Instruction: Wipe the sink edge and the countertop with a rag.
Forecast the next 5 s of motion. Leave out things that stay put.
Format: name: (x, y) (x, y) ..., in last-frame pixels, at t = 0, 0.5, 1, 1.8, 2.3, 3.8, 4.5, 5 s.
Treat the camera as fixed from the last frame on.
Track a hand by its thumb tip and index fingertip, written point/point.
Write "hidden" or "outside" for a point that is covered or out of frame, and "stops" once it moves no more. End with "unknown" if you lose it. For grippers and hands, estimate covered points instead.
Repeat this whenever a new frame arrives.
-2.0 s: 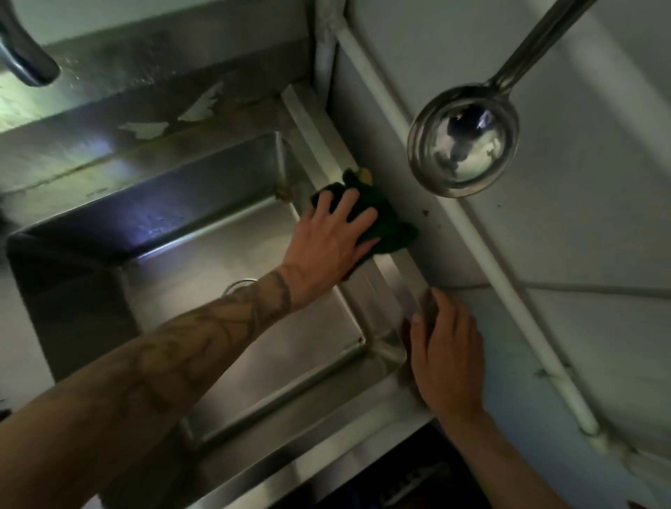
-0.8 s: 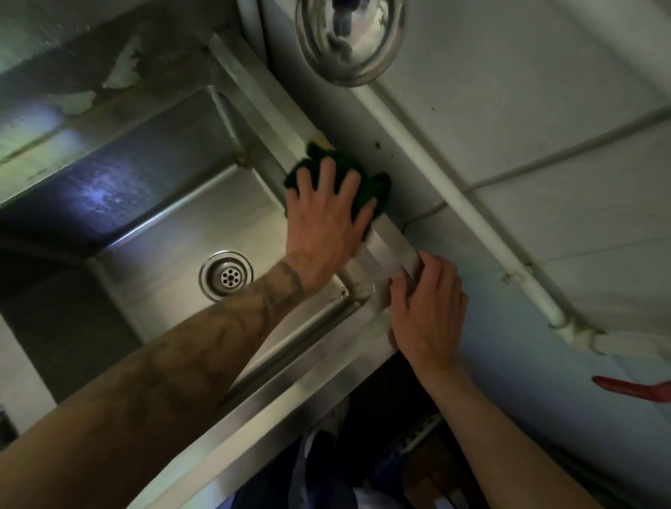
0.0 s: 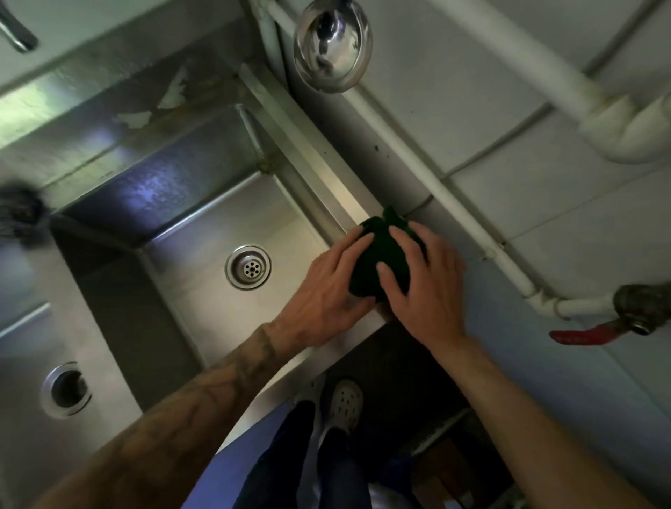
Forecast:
green rag: (384, 255) (350, 299) (327, 309) (278, 354) (293, 334) (116, 422) (73, 343) (49, 283)
left hand: (375, 295)/(366, 236) (270, 361)/(265, 345) (252, 373)/(259, 357) (179, 425)/(184, 404) (173, 425)/(181, 404) (60, 501)/(73, 470) (61, 502)/(76, 476) (67, 500)/(74, 477)
right hand: (382, 263)/(397, 231) (357, 294)/(378, 283) (337, 303)/(355, 286) (277, 351)/(293, 331) (286, 335)/(305, 318) (98, 421)/(114, 396) (53, 338)/(72, 316) (21, 278)/(39, 254)

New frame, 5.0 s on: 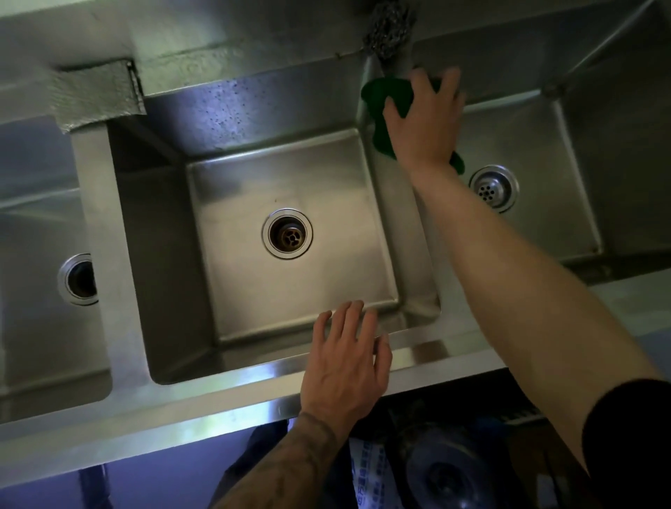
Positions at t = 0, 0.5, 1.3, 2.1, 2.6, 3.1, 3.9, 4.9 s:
green rag: (404, 118) (401, 111) (447, 294) (285, 369) (321, 365) (109, 410) (94, 294) (74, 171)
left hand: (377, 337)/(368, 318) (376, 338)/(367, 319) (362, 339)/(357, 320) (184, 381)/(185, 353) (176, 384)/(182, 355) (39, 410)/(45, 385) (54, 397)/(58, 380) (56, 398)/(64, 380)
right hand: (392, 99)/(411, 81) (391, 96)/(408, 81) (448, 296)/(469, 280) (270, 370)/(301, 356) (318, 369)/(347, 350) (97, 424)/(103, 394) (84, 301)/(100, 273) (63, 176)/(75, 146)

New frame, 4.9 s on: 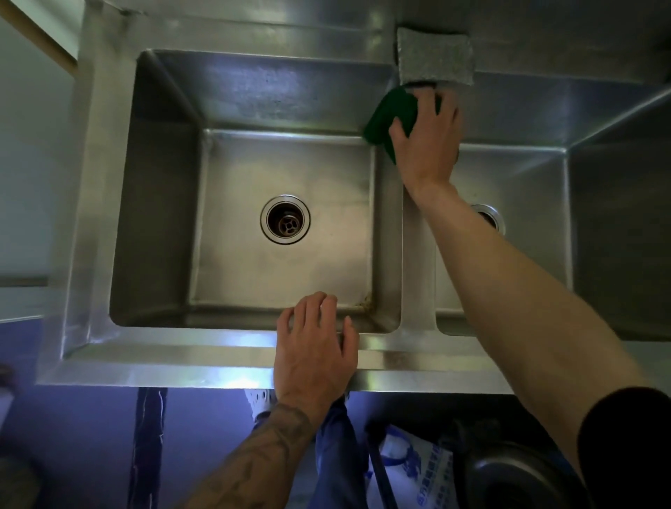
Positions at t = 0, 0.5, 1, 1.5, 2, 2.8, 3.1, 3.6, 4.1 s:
green rag: (404, 121) (401, 303) (306, 358) (235, 342) (146, 337) (88, 312) (95, 271) (103, 220) (107, 137)
left hand: (342, 320)/(329, 307) (340, 319)/(328, 305) (258, 334)/(262, 316) (145, 350)/(154, 334) (162, 345)/(149, 319) (104, 322)/(82, 306) (109, 272)/(88, 259) (112, 221)/(95, 204) (119, 129)/(106, 113)
right hand: (399, 123)/(416, 98) (395, 320)/(411, 286) (287, 367)/(301, 339) (215, 349)/(241, 324) (203, 328)/(212, 304) (200, 323)/(221, 311) (200, 323)/(221, 317) (204, 323)/(222, 321) (206, 324)/(222, 325)

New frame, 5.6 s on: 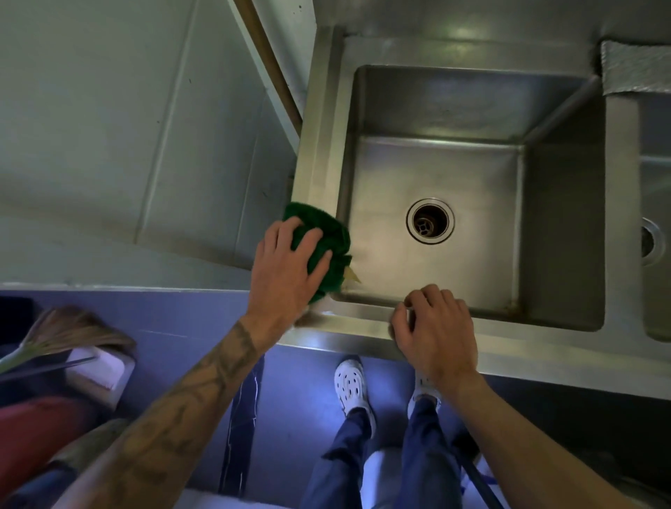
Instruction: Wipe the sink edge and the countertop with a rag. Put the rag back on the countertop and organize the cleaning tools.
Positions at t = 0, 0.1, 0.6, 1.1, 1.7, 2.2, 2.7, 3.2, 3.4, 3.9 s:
green rag: (315, 249) (312, 273) (404, 339) (623, 444) outside hidden outside outside outside outside
left hand: (321, 253)/(310, 236) (315, 280)/(305, 263) (445, 359)/(430, 340) outside outside unknown
right hand: (407, 306)/(415, 314) (408, 305)/(416, 313) (469, 356)/(466, 343) outside outside unknown

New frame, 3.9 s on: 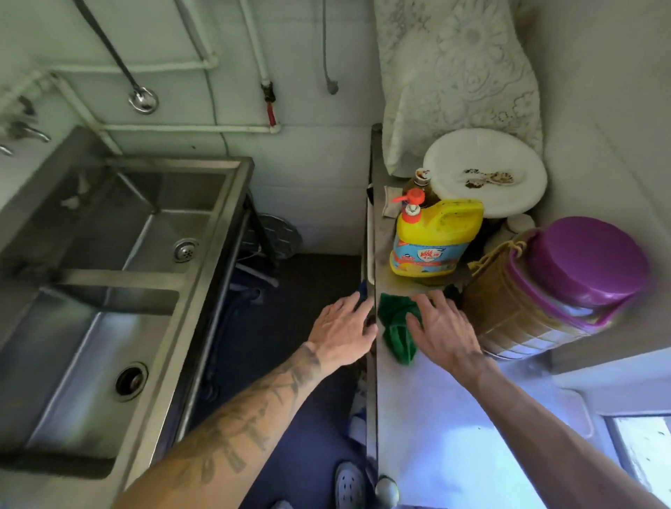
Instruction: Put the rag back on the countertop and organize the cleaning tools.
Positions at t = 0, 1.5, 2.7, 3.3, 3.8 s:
silver-gray scouring pad: hidden outside outside (205, 322) (405, 375)
steel wool scrubber ball: (21, 276) (21, 276) (33, 302) (284, 316) (458, 390)
left hand: (376, 322)/(371, 292) outside outside (182, 329)/(194, 319) (386, 392)/(401, 377)
right hand: (409, 317)/(415, 301) (20, 310)/(23, 293) (38, 310)/(22, 302) (296, 327)/(284, 303) (476, 414)/(460, 389)

